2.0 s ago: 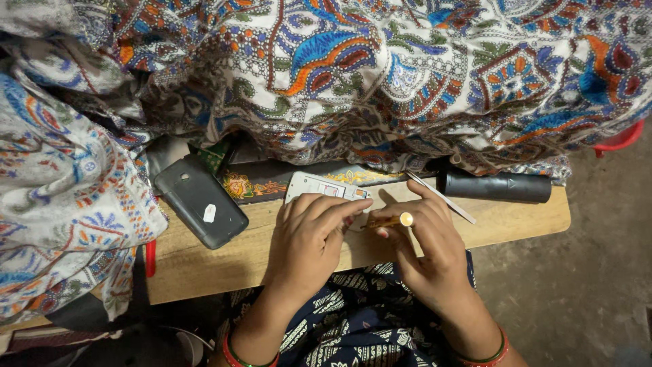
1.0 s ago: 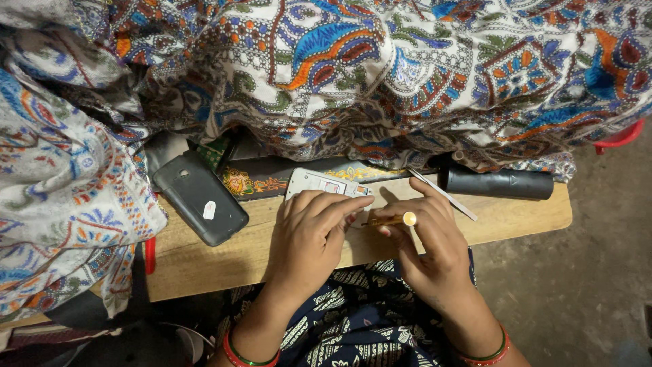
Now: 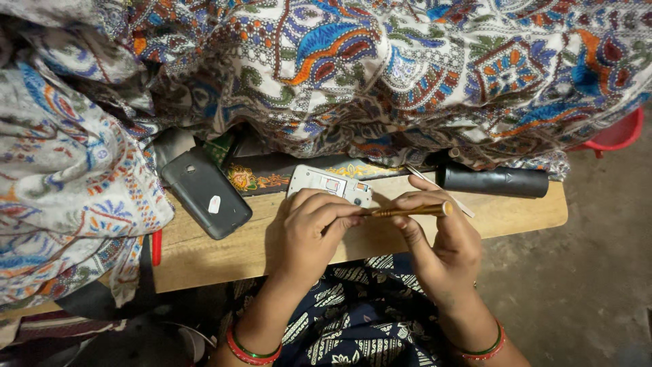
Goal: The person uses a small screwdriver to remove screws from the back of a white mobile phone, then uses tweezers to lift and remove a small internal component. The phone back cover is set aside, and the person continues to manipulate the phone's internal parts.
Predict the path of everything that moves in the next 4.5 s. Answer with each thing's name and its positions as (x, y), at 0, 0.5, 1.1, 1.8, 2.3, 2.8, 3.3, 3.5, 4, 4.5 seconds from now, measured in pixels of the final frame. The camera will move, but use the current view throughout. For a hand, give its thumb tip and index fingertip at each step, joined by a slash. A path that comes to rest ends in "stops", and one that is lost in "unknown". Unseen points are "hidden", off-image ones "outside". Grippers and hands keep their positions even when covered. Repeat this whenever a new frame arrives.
gold screwdriver: (405, 211) (431, 186) (431, 186) (425, 180) (401, 184) (400, 189) (405, 207) (403, 207) (396, 205) (384, 201)
white mobile phone: (329, 191) (329, 191) (329, 191) (321, 203) (321, 208) (323, 212) (327, 216) stops
left hand: (354, 218)/(355, 210) (211, 207)/(208, 190) (210, 214)/(199, 197) (330, 230)/(304, 178) (330, 231)/(306, 185) (332, 235)/(310, 186) (334, 243)/(315, 192) (334, 242)/(315, 192) (334, 243)/(316, 193) (350, 249)/(334, 188)
right hand: (398, 215)/(402, 203) (422, 190)/(432, 177) (423, 189)/(433, 178) (420, 188)/(430, 179) (401, 193)/(407, 184) (404, 202)/(412, 193) (415, 206)/(417, 199) (413, 206)/(415, 199) (405, 200)/(405, 197) (395, 201)/(387, 191)

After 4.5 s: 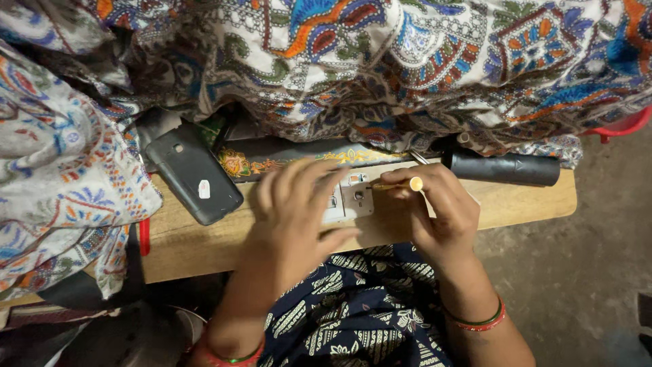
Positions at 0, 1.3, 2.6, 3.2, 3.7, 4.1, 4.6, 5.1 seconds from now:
gold screwdriver: (393, 186) (389, 175) (387, 172) (387, 172) (394, 172) (387, 174) (388, 170) (387, 168)
left hand: (355, 234)/(341, 170) (369, 187)/(374, 173) (366, 188)/(380, 174) (365, 189)/(383, 174) (364, 186)/(372, 167) (366, 189)/(362, 174) (371, 186)/(374, 170) (370, 184)/(374, 169)
right hand: (404, 185)/(397, 175) (392, 182)/(404, 134) (384, 181)/(396, 129) (384, 182)/(381, 149) (383, 175)/(392, 165) (376, 187)/(383, 171) (385, 180)/(381, 150) (390, 178)/(385, 152)

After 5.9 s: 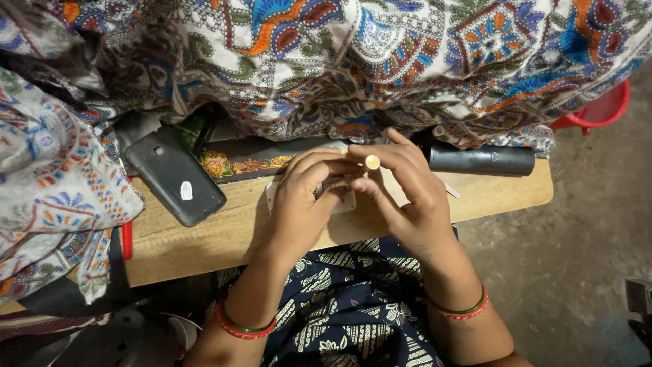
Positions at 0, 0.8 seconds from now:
right hand: (358, 184)/(361, 155) (367, 173)/(366, 155)

